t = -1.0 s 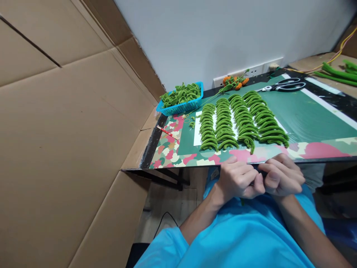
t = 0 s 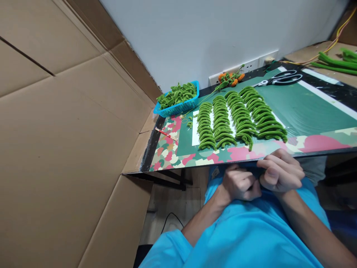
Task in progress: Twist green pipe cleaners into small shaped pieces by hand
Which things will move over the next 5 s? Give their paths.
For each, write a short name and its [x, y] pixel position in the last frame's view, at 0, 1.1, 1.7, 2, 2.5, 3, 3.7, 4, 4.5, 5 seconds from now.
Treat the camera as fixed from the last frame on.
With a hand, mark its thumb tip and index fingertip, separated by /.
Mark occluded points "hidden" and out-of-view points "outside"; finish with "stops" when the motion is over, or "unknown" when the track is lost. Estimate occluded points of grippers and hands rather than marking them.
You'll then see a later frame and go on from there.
left hand: [256, 180]/[246, 186] [263, 163]/[250, 176] [262, 163]/[246, 177] [262, 164]/[244, 176] [262, 165]/[247, 179] [264, 174]/[255, 181] [262, 177]/[251, 185] [259, 162]/[250, 173] [260, 163]/[251, 175] [259, 167]/[252, 175]

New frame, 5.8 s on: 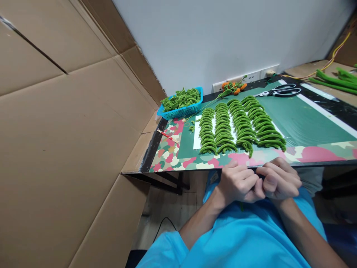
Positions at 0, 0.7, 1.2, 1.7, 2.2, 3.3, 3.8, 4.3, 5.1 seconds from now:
green pipe cleaner: [241, 206] [243, 207] [244, 210] [243, 204] [241, 198] [239, 189] [240, 191] [243, 196] [246, 202]
left hand: [260, 181]/[250, 187] [257, 181]/[250, 190] [258, 188]/[247, 192] [260, 199]/[246, 206] [259, 158]/[251, 173] [256, 147]/[238, 165] [256, 149]/[239, 166] [260, 157]/[246, 173] [263, 162]/[253, 175]

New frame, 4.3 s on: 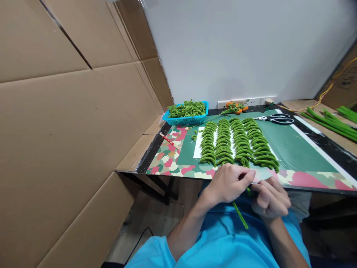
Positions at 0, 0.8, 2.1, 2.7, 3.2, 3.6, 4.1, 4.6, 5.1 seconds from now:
green pipe cleaner: [238, 211] [240, 217] [240, 219] hidden hidden hidden hidden hidden [241, 223]
left hand: [257, 174]/[243, 187] [259, 179]/[249, 191] [254, 184]/[247, 193] [252, 194]/[243, 201] [251, 196]/[242, 201] [252, 196]/[241, 201] [252, 196]/[241, 201] [252, 199]/[241, 204] [255, 182]/[246, 197]

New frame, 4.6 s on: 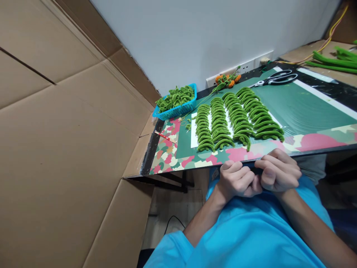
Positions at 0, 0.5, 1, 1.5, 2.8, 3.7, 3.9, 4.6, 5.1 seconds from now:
green pipe cleaner: hidden [247, 204] [237, 201] [238, 201] [241, 202] [242, 201] [242, 200] hidden hidden
left hand: [256, 176]/[247, 183] [255, 160]/[249, 177] [261, 158]/[249, 173] [261, 159]/[251, 173] [260, 160]/[254, 171] [260, 165]/[252, 175] [259, 166]/[251, 176] [260, 171]/[251, 179] [260, 172]/[251, 179]

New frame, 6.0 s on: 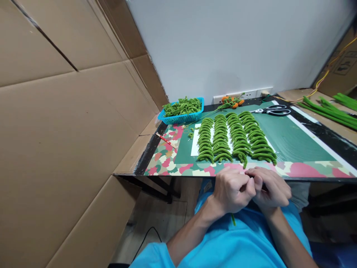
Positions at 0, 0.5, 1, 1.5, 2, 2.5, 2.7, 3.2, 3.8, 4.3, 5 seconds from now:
left hand: [254, 180]/[245, 192] [254, 181]/[246, 192] [254, 181]/[245, 192] [254, 181]/[246, 192] [254, 183]/[246, 193] [254, 186]/[244, 195] [254, 186]/[244, 195] [253, 188]/[243, 196] stops

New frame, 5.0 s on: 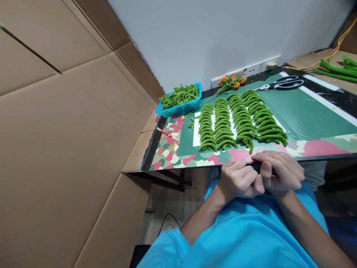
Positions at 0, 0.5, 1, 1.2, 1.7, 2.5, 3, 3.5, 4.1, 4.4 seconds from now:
left hand: [259, 175]/[250, 183] [256, 176]/[249, 184] [260, 179]/[250, 187] [260, 182]/[250, 187] [257, 185]/[248, 194] [264, 162]/[257, 175] [266, 167]/[256, 176] [264, 168]/[255, 178] stops

